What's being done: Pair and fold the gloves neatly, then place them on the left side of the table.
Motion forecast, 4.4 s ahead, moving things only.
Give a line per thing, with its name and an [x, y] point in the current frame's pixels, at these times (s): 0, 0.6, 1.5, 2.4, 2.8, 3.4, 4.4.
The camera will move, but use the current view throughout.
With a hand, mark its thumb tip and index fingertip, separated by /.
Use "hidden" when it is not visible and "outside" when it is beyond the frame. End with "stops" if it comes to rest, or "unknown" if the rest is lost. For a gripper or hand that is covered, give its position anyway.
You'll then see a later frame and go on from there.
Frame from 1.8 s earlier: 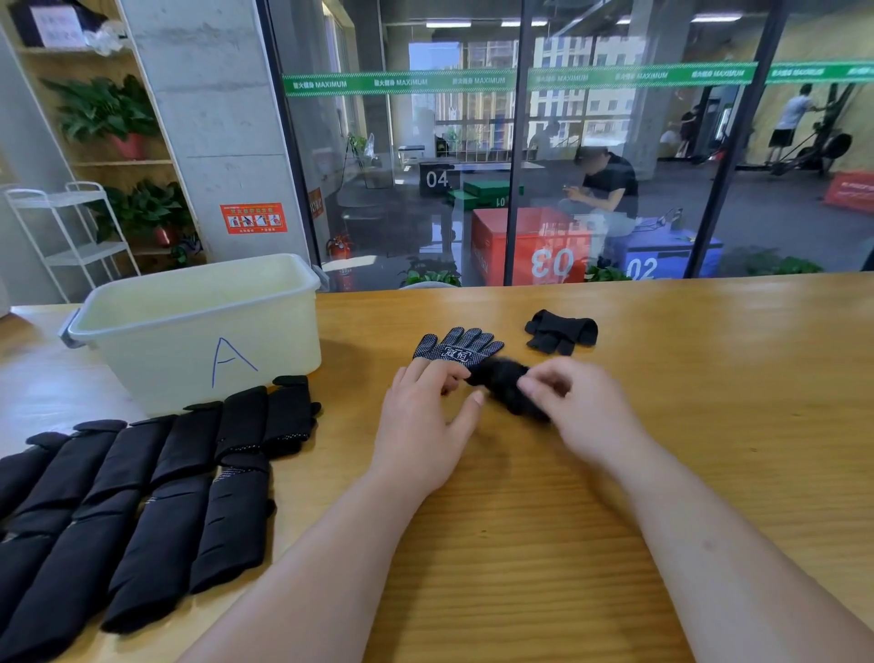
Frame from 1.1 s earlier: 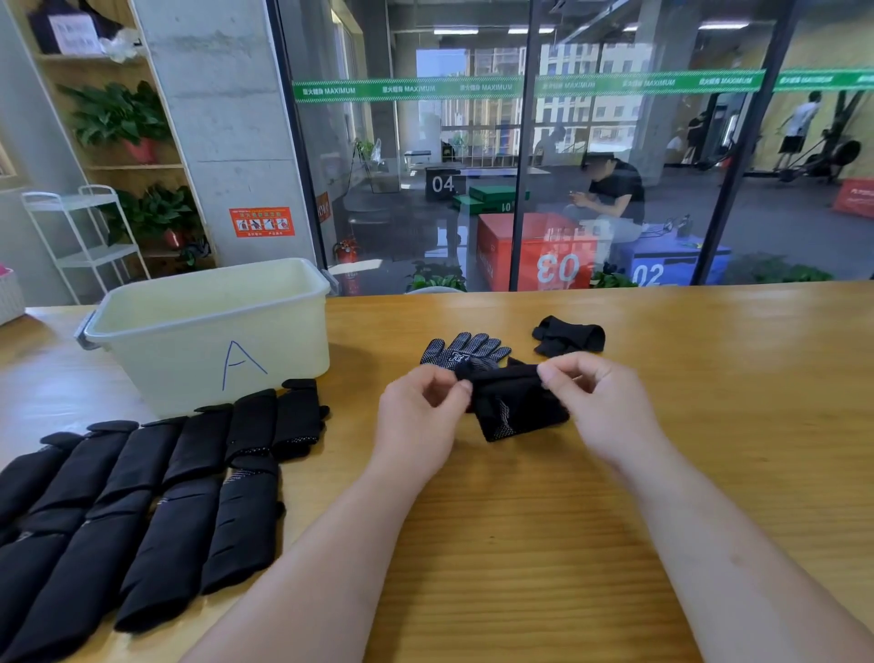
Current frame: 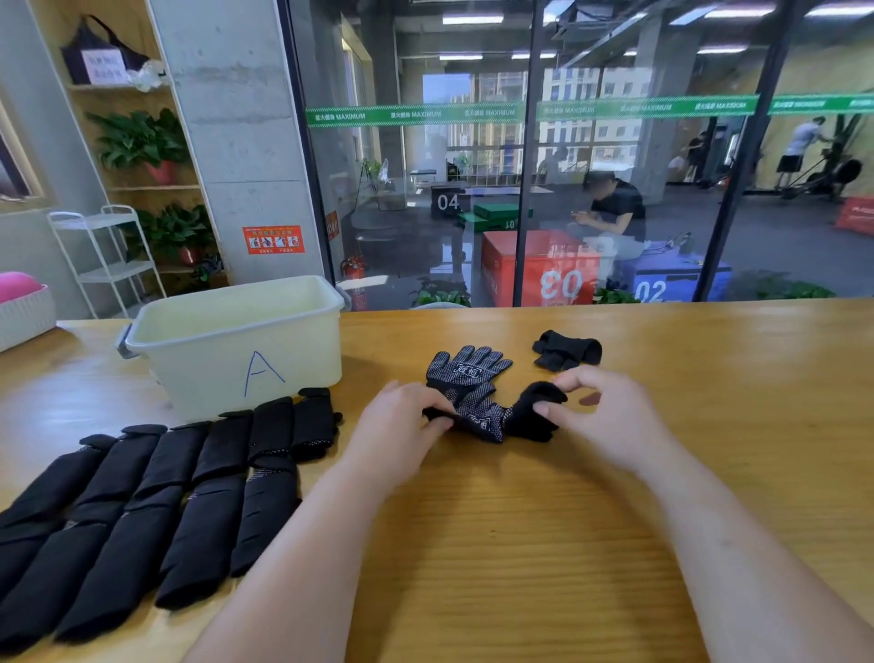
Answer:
black glove with dotted palm: [472, 416] [438, 404] [417, 498] [431, 463] [427, 457] [483, 472] [454, 513]
black glove with dotted palm: [533, 413] [558, 378] [578, 447] [536, 470] [518, 440] [541, 453] [579, 473]
left hand: [446, 416]/[456, 409] [439, 311]/[445, 315] [534, 555]/[523, 497] [480, 458]/[462, 412] [490, 470]/[462, 421] [502, 462]/[478, 419] [450, 508]/[430, 445]
right hand: [537, 409]/[550, 399] [559, 310]/[570, 298] [577, 482]/[575, 458] [550, 450]/[552, 412] [495, 449]/[509, 409] [531, 464]/[538, 423] [604, 511]/[641, 519]

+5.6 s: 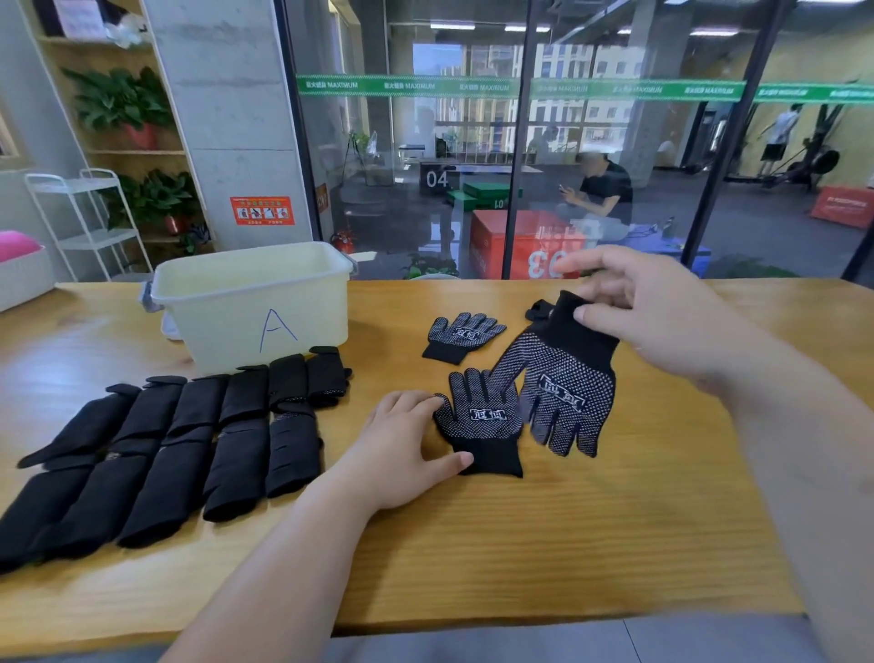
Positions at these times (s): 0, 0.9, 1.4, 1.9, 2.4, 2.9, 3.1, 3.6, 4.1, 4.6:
black glove with dotted palm: [565, 379] [476, 401] [476, 410] [480, 412] [479, 415] [481, 416] [480, 418] [474, 434] [482, 436] [484, 442]
left hand: [469, 452]/[442, 392] [476, 463]/[429, 375] [478, 465]/[427, 369] [478, 460]/[442, 387] [477, 474]/[450, 398] [477, 476]/[447, 404] [474, 442]/[444, 404] [435, 402]/[423, 389] stops
right hand: [580, 314]/[556, 274] [492, 429]/[482, 419] [494, 451]/[484, 440] [500, 448]/[493, 439] [488, 468]/[493, 459] [494, 457]/[493, 460] [491, 432]/[480, 415] [444, 394]/[462, 366] [439, 401]/[454, 369] [435, 411]/[456, 378]

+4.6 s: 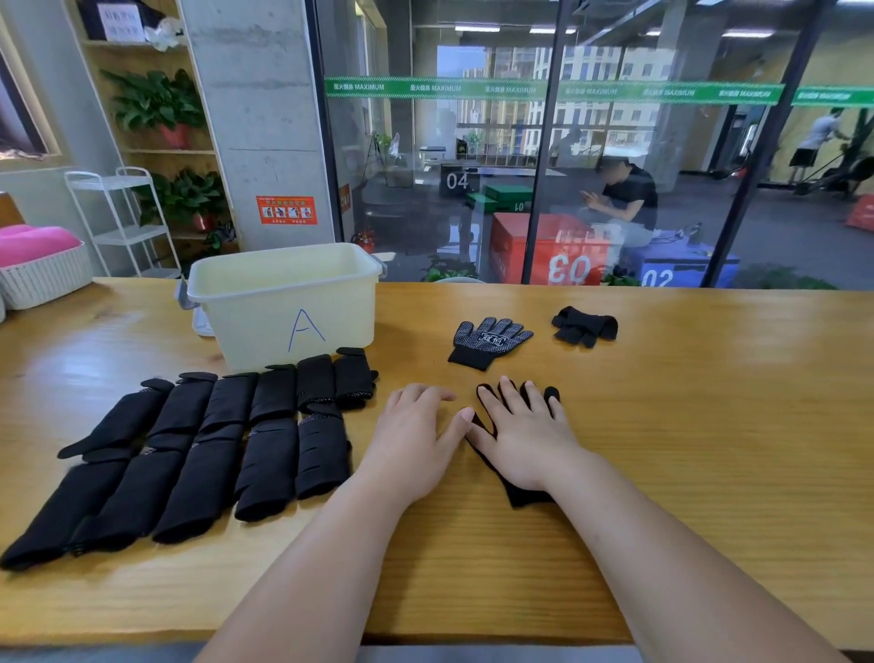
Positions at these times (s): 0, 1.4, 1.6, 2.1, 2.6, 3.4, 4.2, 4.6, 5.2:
black glove with dotted palm: [512, 451] [523, 434] stops
left hand: [467, 409]/[453, 393] [512, 487]/[508, 465] [510, 482]/[505, 472] [516, 476]/[506, 453] [501, 452]/[498, 447] [501, 442]/[507, 440] [500, 435]/[498, 406] [494, 433]/[504, 418] [505, 448]/[500, 411]
right hand: [464, 418]/[484, 385] [546, 491]/[545, 472] [544, 494]/[543, 475] [545, 460]/[543, 455] [546, 454]/[550, 448] [546, 451]/[538, 449] [555, 435]/[552, 406] [553, 432]/[546, 421] [553, 454]/[540, 418]

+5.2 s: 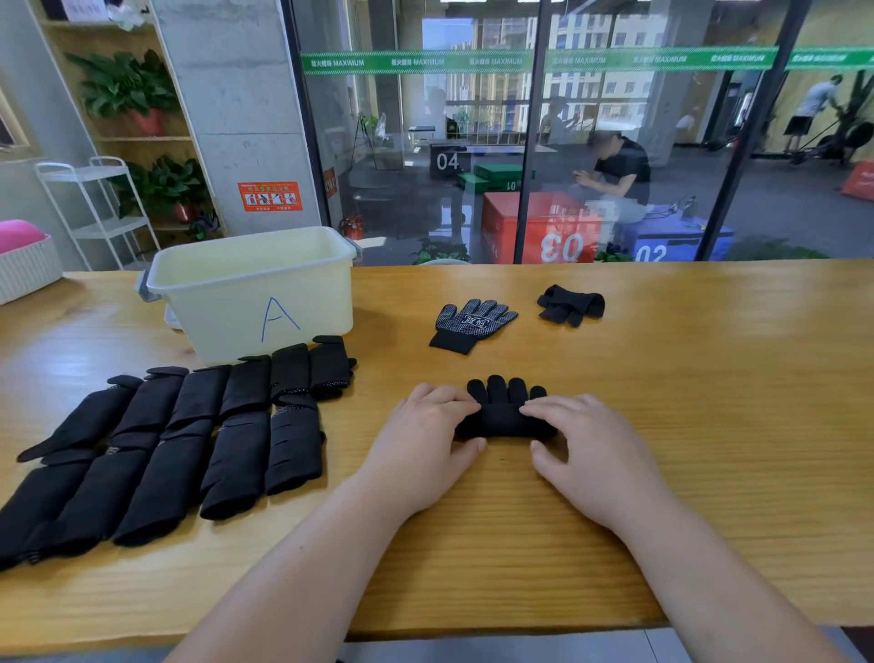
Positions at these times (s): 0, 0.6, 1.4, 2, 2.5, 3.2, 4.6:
black glove with dotted palm: [504, 413] [502, 422] [508, 413] [499, 414] [501, 423] [458, 431] [342, 434]
left hand: [484, 434]/[480, 395] [469, 404]/[468, 384] [503, 449]/[499, 392] [507, 456]/[488, 390] [481, 420]/[480, 396] [362, 420]/[366, 389] [305, 433]/[295, 398]
right hand: [534, 438]/[521, 402] [537, 407]/[536, 379] [518, 428]/[517, 379] [510, 445]/[510, 388] [526, 424]/[508, 410] [472, 429]/[453, 401] [346, 429]/[346, 384]

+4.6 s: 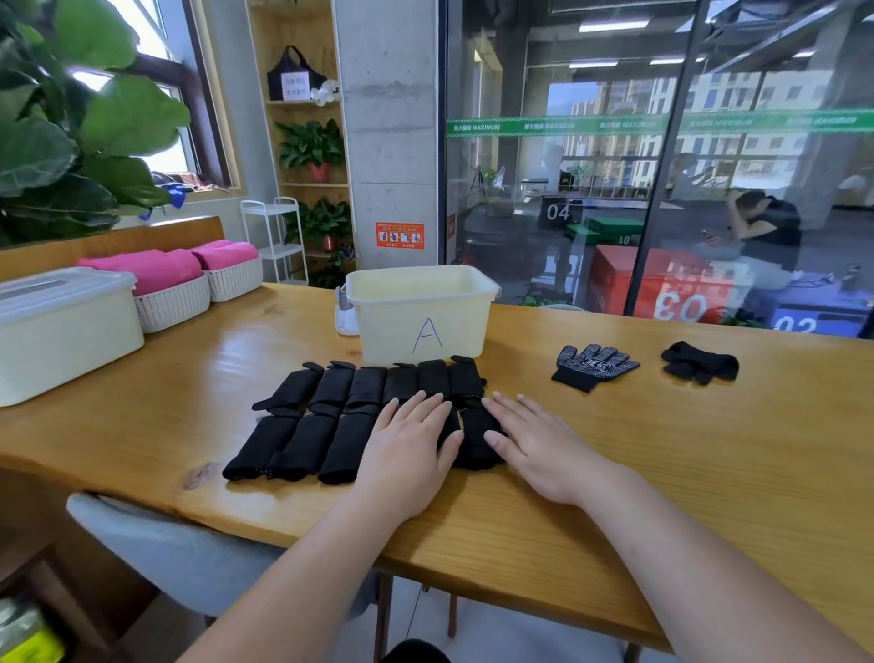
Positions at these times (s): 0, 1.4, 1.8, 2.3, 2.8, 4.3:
black glove with dotted palm: [593, 366] [593, 366] [601, 365] [610, 367] [611, 391] [611, 394]
black glove with dotted palm: [699, 364] [699, 364] [699, 364] [703, 371] [700, 402] [730, 333]
left hand: [457, 428]/[445, 400] [634, 405]/[603, 380] [634, 407]/[610, 381] [635, 405]/[614, 384] [634, 426]/[619, 424] [614, 427]/[614, 420]
right hand: [489, 432]/[486, 396] [654, 409]/[666, 386] [656, 385]/[676, 369] [660, 397]/[679, 388] [666, 427]/[667, 441] [756, 306]/[749, 283]

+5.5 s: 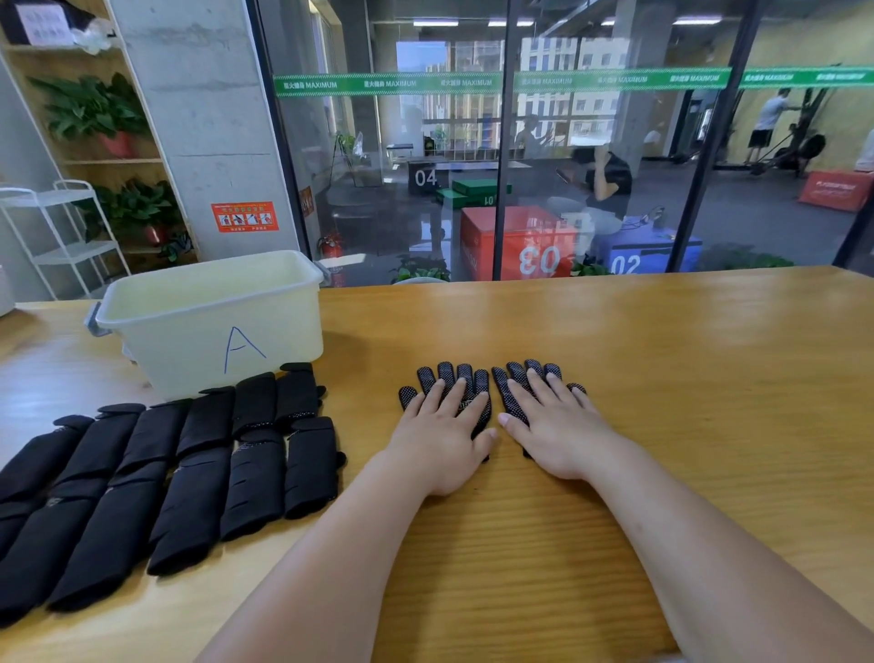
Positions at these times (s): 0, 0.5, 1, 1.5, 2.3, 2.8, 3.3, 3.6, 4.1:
black glove with dotted palm: [448, 391] [448, 395] [452, 398] [458, 406] [459, 399] [459, 399] [467, 417] [460, 425] [480, 427]
black glove with dotted palm: [535, 390] [543, 394] [544, 396] [542, 410] [542, 404] [545, 401] [549, 383] [525, 383] [467, 328]
left hand: [494, 427]/[482, 389] [497, 443]/[485, 400] [476, 432]/[478, 408] [463, 427]/[464, 426] [500, 482]/[477, 424] [487, 460]/[473, 423] [470, 447]/[473, 447] [458, 454]/[456, 434] [472, 465]/[454, 409]
right hand: [502, 411]/[513, 376] [502, 430]/[511, 391] [521, 433]/[516, 399] [556, 439]/[593, 449] [556, 430]/[581, 432] [574, 418]/[589, 416] [565, 353]/[554, 317] [531, 305]/[514, 265] [479, 345]/[458, 318]

